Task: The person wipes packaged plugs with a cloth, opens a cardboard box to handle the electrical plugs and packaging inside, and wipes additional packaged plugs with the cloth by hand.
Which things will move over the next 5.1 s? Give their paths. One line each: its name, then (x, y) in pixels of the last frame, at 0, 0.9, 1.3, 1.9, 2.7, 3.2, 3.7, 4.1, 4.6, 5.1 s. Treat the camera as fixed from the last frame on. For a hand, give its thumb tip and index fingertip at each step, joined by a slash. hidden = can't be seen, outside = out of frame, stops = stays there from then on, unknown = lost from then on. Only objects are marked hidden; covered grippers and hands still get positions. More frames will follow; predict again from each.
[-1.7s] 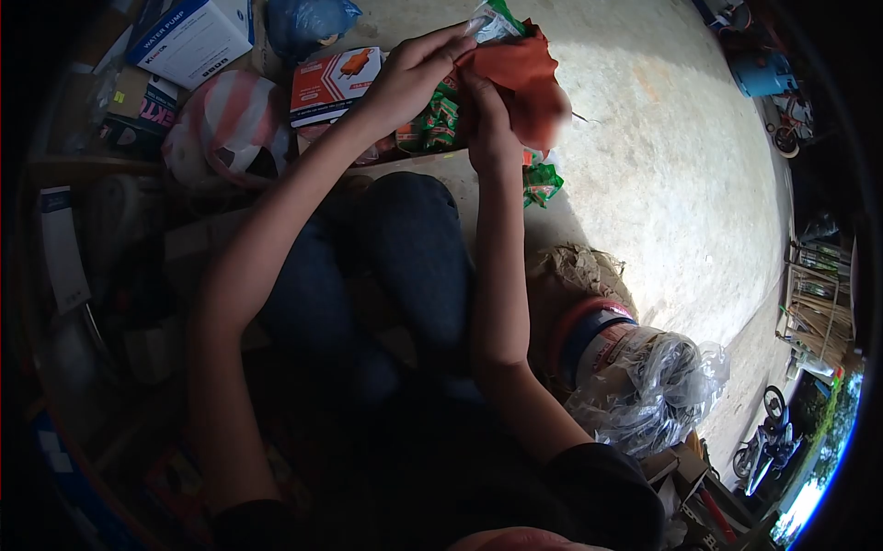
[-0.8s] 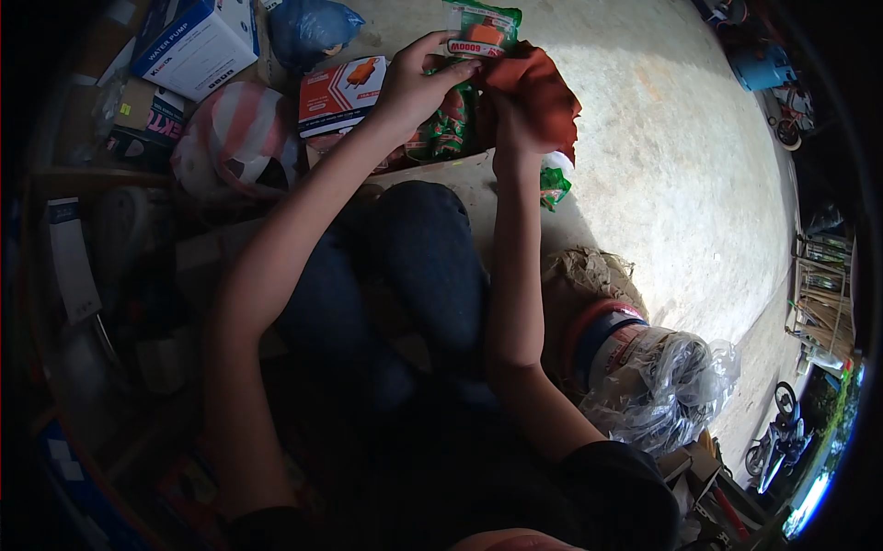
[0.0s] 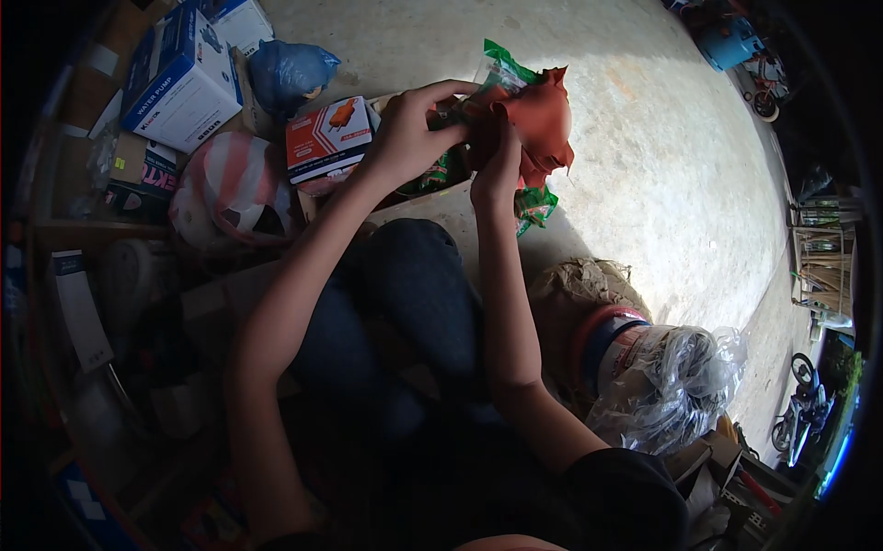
red-orange cloth: (531, 124) (544, 226) (471, 133) (446, 120) (497, 46) (540, 118) (494, 77) (471, 75) (476, 107) (467, 82)
green packet with orange plug: (499, 76) (511, 215) hidden hidden hidden hidden hidden hidden hidden hidden
green packet with orange plug: hidden hidden (414, 132) (428, 113) (401, 52) (477, 82) (396, 36) (376, 28) (395, 48) (376, 38)
left hand: (469, 129)/(474, 87) (408, 139)/(387, 131) (409, 149)/(386, 140) (409, 109)/(390, 124) (415, 76)/(402, 38) (463, 113)/(453, 51) (387, 43)/(374, 21) (378, 35)/(354, 25) (381, 41)/(372, 25) (382, 41)/(362, 35)
right hand: (515, 114)/(489, 101) (534, 207)/(523, 196) (455, 142)/(475, 133) (464, 116)/(436, 109) (472, 36)/(475, 26) (537, 97)/(520, 79) (475, 66)/(482, 49) (447, 81)/(462, 55) (471, 77)/(453, 63) (435, 73)/(440, 62)

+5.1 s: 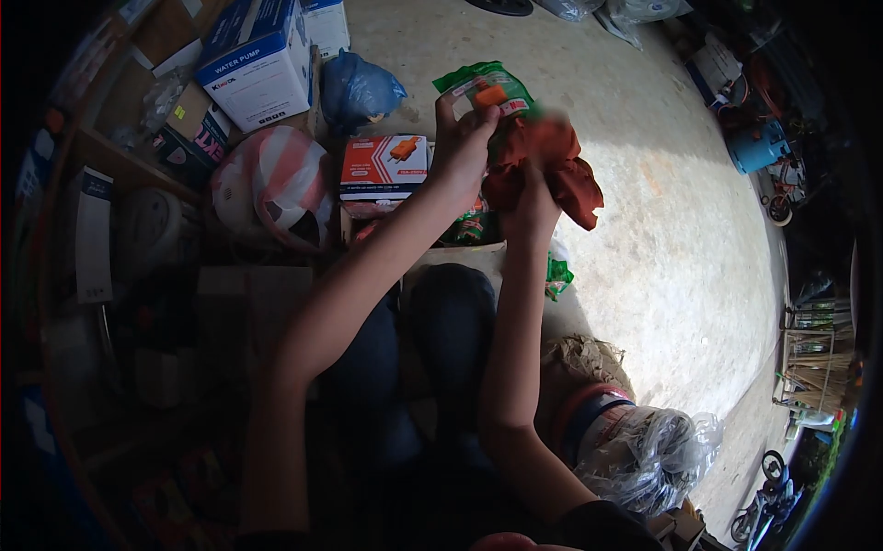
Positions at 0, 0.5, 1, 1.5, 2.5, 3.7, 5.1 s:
red-orange cloth: (548, 163) (564, 175) (571, 179) (568, 174) (595, 211) (567, 176) (570, 180)
green packet with orange plug: (487, 99) (509, 110) (527, 119) (521, 116) (527, 92) (512, 106) (507, 112)
left hand: (496, 106)/(476, 92) (520, 126)/(501, 96) (589, 118)/(774, 249) unknown
right hand: (525, 148)/(529, 138) (551, 159)/(562, 150) (563, 163)/(571, 154) (559, 158)/(572, 149) (566, 166)/(575, 158) (552, 158)/(560, 144) (544, 164)/(554, 144)

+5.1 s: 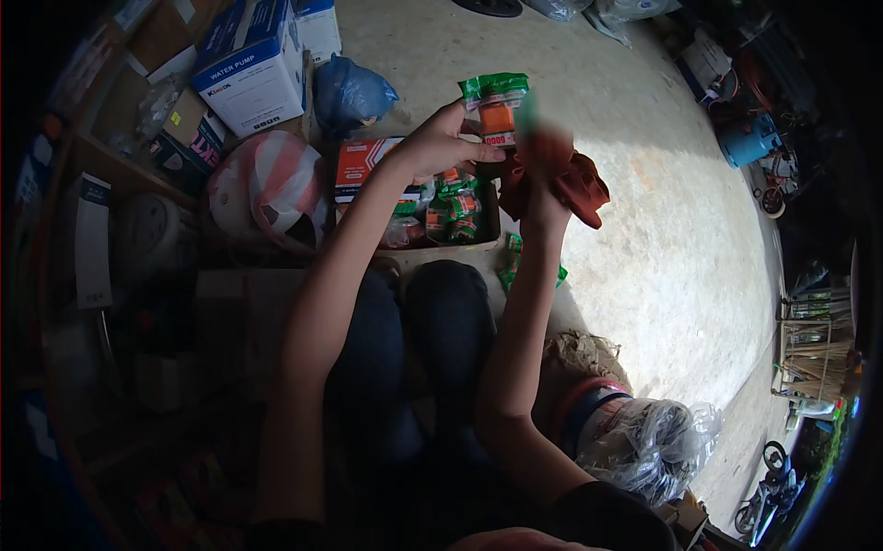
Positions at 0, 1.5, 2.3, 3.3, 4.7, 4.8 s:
red-orange cloth: (559, 176) (543, 203) (542, 262) (510, 216) (545, 148) (549, 150)
green packet with orange plug: (497, 113) (526, 177) (513, 262) hidden hidden hidden
green packet with orange plug: hidden hidden (415, 202) (453, 202) (476, 152) (477, 154)
left hand: (504, 157)/(494, 111) (472, 179)/(451, 141) (433, 191)/(416, 175) (482, 194)/(462, 181) (507, 120)/(491, 121) (513, 130)/(494, 124)
right hand: (534, 162)/(543, 142) (555, 190)/(548, 182) (541, 255)/(543, 258) (511, 200)/(507, 197) (515, 122)/(522, 112) (530, 126)/(528, 116)

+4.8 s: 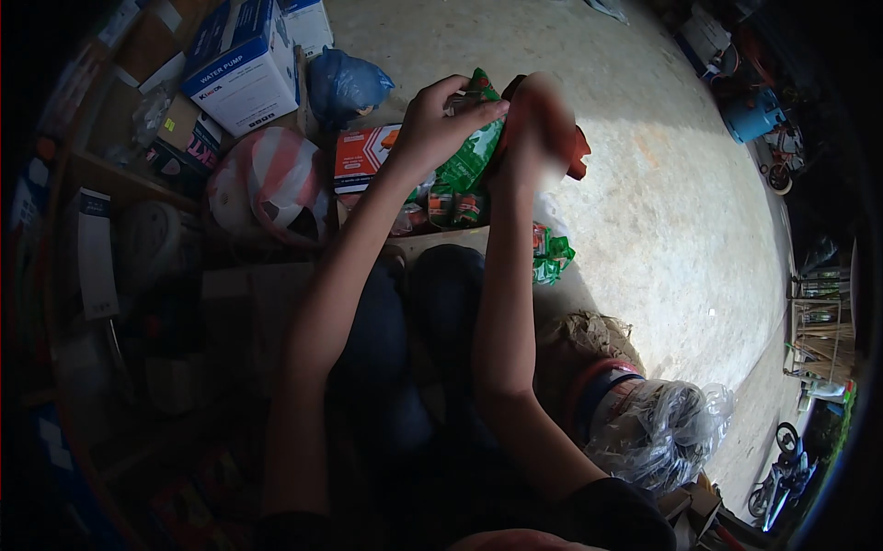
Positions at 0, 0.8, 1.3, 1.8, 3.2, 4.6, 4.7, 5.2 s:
red-orange cloth: (545, 127) (527, 114) (507, 112) (541, 126) (512, 105) (548, 137) (538, 137) (524, 112)
green packet with orange plug: (469, 135) (460, 134) (457, 129) (448, 164) (450, 106) (496, 118) (492, 117) (497, 111)
left hand: (505, 107)/(486, 103) (461, 85)/(461, 100) (442, 106)/(458, 110) (488, 127)/(479, 124) (422, 68)/(441, 74) (486, 90)/(484, 76) (477, 90)/(468, 73) (511, 100)/(512, 110)
right hand: (523, 103)/(521, 94) (504, 101)/(511, 93) (493, 102)/(487, 99) (523, 96)/(518, 95) (517, 99)/(493, 77) (544, 113)/(524, 99) (538, 108)/(515, 92) (495, 102)/(493, 98)

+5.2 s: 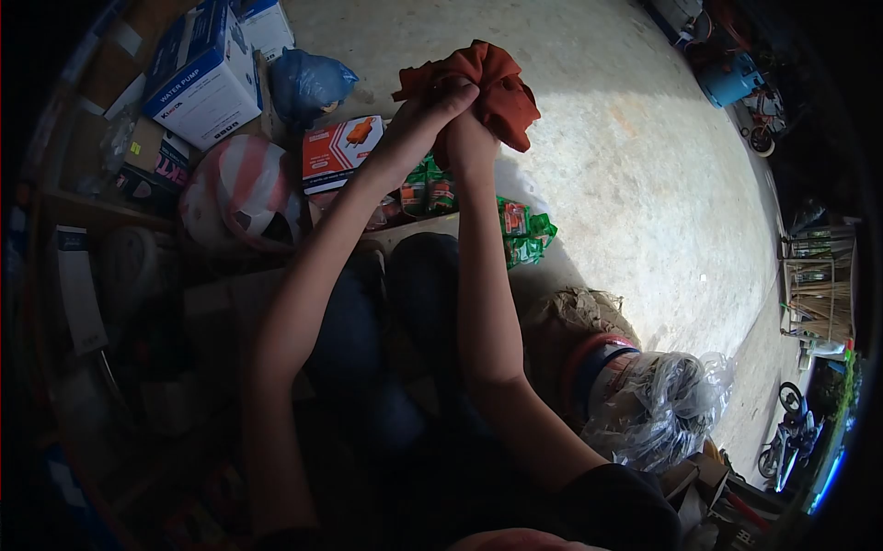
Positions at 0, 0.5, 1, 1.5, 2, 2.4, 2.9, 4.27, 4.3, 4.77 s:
red-orange cloth: (480, 90) (510, 104) (525, 110) (524, 110) (516, 112) (486, 112) (518, 109) (404, 91) (404, 91) (467, 121)
green packet with orange plug: (452, 91) (456, 83) (481, 88) (468, 90) (452, 70) (429, 71) (451, 82) (354, 46) (359, 44) (443, 151)
left hand: (462, 78)/(468, 89) (473, 91)/(465, 81) (486, 109)/(476, 91) (476, 119)/(465, 88) (487, 90)/(457, 57) (414, 59)/(410, 47) (476, 107)/(464, 78) (374, 54)/(408, 49) (370, 59)/(406, 53) (439, 97)/(447, 102)
right hand: (448, 82)/(446, 78) (541, 98)/(512, 71) (515, 96)/(490, 85) (514, 98)/(501, 82) (510, 87)/(491, 79) (501, 86)/(480, 72) (502, 84)/(494, 86) (380, 105)/(396, 60) (371, 106)/(389, 59) (462, 115)/(448, 114)

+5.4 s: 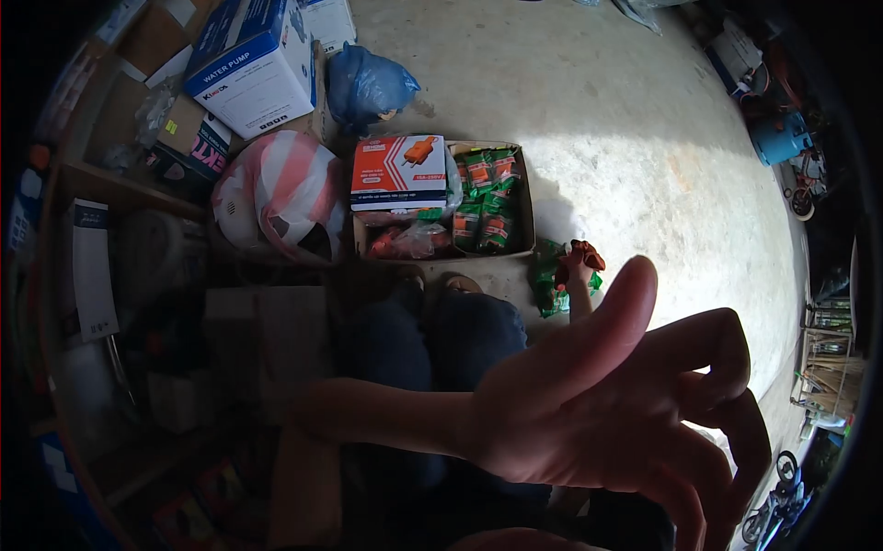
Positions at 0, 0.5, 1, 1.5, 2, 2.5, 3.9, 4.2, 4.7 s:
red-orange cloth: (582, 260) (502, 192) (475, 221) (504, 201) (568, 155) (581, 170) (585, 161) (560, 138) (597, 161)
green packet with orange plug: (497, 227) (497, 227) hidden hidden hidden (505, 113) (532, 120) (503, 91) (552, 137)
left hand: (634, 250)/(730, 405) (551, 207)/(730, 339) (585, 227)/(713, 381) (578, 173)/(581, 192) (546, 126)/(557, 129) (526, 106)/(522, 104) (540, 131)/(541, 126) (514, 102)/(530, 104) (555, 121)/(569, 133)
right hand: (572, 248)/(570, 253) (490, 196)/(515, 170) (482, 226)/(490, 214) (525, 204)/(535, 198) (557, 168)/(561, 154) (584, 168)/(594, 152) (560, 140)/(550, 135) (527, 145)/(539, 123) (569, 144)/(567, 133)

